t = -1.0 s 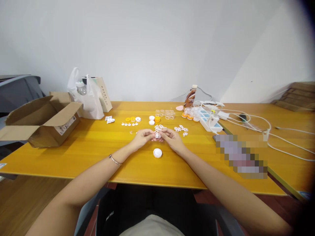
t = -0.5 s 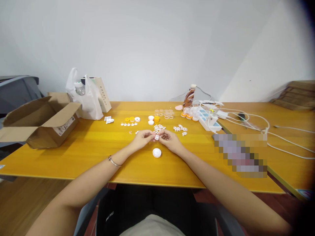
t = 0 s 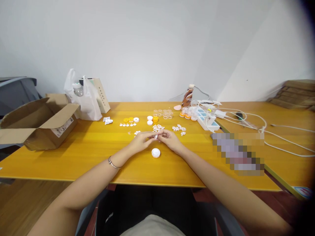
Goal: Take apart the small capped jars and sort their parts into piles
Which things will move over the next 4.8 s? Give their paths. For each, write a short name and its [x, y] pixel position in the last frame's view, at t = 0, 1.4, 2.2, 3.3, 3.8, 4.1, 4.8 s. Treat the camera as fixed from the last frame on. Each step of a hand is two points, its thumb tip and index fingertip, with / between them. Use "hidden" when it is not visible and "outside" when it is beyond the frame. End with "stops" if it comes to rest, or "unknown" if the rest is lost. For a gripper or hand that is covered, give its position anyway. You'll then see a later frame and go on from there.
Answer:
white round jar cap: [156, 153] [156, 153] [156, 153] [156, 152] [154, 150] [150, 132] [150, 120]
white slotted plastic ring: [156, 136] [164, 130] hidden hidden hidden hidden hidden
left hand: [155, 139]/[161, 133] [151, 133]/[153, 125] [155, 138]/[158, 127] [156, 159]/[157, 151] [154, 153]/[154, 149] [151, 135]/[152, 131] [151, 121]/[149, 117]
right hand: [157, 136]/[158, 136] [163, 131]/[163, 130] [156, 136]/[155, 135] [168, 138]/[170, 133] [155, 156]/[157, 149] stops

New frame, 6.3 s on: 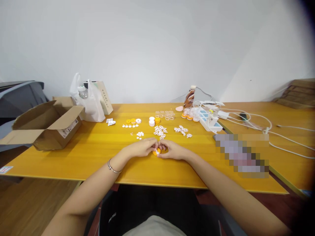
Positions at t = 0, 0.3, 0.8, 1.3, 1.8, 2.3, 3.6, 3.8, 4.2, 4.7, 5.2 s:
tiny white plastic insert: [155, 150] [139, 128] [142, 135] hidden hidden hidden hidden hidden hidden hidden hidden
left hand: [155, 148]/[156, 149] [141, 130]/[142, 130] [142, 136]/[143, 137] [152, 144]/[154, 144] [158, 152]/[160, 154] [159, 154]/[159, 154] [139, 136]/[139, 137] [141, 140]/[140, 138] [156, 150]/[155, 151] stops

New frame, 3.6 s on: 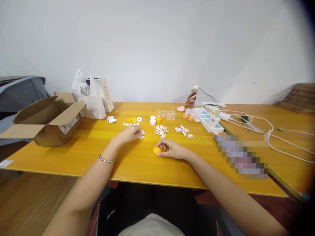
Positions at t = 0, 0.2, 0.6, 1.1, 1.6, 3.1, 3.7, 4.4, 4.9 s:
left hand: [140, 135]/[140, 135] [142, 138]/[141, 137] [157, 149]/[156, 149] [157, 149]/[155, 150] [157, 150]/[154, 150] [158, 150]/[154, 150] [158, 149]/[157, 149] [133, 131]/[132, 132] [130, 133]/[129, 135]

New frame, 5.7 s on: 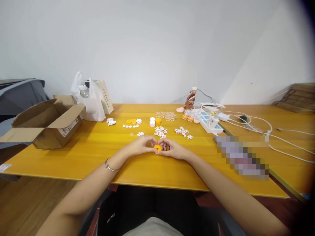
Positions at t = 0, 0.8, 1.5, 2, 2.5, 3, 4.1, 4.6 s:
orange round jar collar: [157, 148] [127, 120] stops
small white stemmed disc: hidden [157, 152] [157, 152] [158, 154] [127, 128] [122, 128] stops
small white round jar: hidden hidden hidden hidden [185, 129] [158, 150] stops
clear plastic jar cover: hidden hidden hidden hidden [186, 127] [159, 146] stops
left hand: [158, 152]/[158, 146] [127, 121]/[125, 117] [147, 139]/[152, 133] [157, 155]/[160, 154] [128, 130]/[128, 130] [123, 127]/[124, 128] [158, 153]/[152, 149] [155, 156]/[153, 150]
right hand: [158, 153]/[158, 147] [158, 147]/[159, 146] [191, 120]/[193, 113] [195, 122]/[194, 118] [185, 128]/[183, 122] [159, 150]/[155, 144] [153, 149]/[160, 144] [154, 150]/[158, 150]

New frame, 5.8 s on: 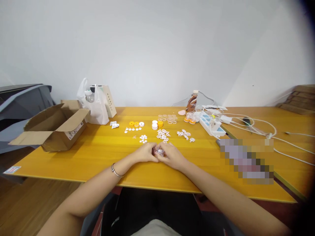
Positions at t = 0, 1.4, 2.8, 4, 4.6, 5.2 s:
clear plastic jar cover: [160, 150] [167, 145] hidden hidden hidden hidden
white slotted plastic ring: hidden hidden hidden [159, 149] [159, 151] [156, 140]
left hand: [159, 160]/[156, 154] [160, 161]/[157, 154] [159, 161]/[158, 155] [161, 152]/[160, 152] [159, 152]/[159, 151] [158, 143]/[159, 138]
right hand: [157, 154]/[157, 149] [161, 146]/[163, 142] [159, 160]/[159, 150] [158, 157]/[160, 156] [159, 158]/[161, 158] [162, 159]/[157, 150]

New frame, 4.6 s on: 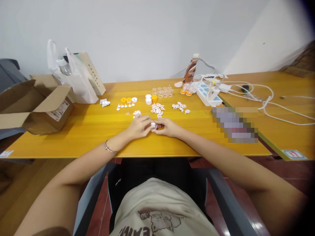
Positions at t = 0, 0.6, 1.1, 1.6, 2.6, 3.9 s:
white slotted plastic ring: [153, 124] [149, 114] [151, 114] stops
left hand: [154, 125]/[153, 124] [151, 116]/[152, 111] [152, 119]/[150, 115] [150, 116]/[152, 115] [151, 116]/[152, 117] [153, 120]/[153, 115]
right hand: [153, 131]/[156, 131] [156, 131]/[151, 123] [152, 116]/[149, 113] [153, 119]/[152, 115] [152, 119]/[152, 113] [154, 114]/[158, 114]

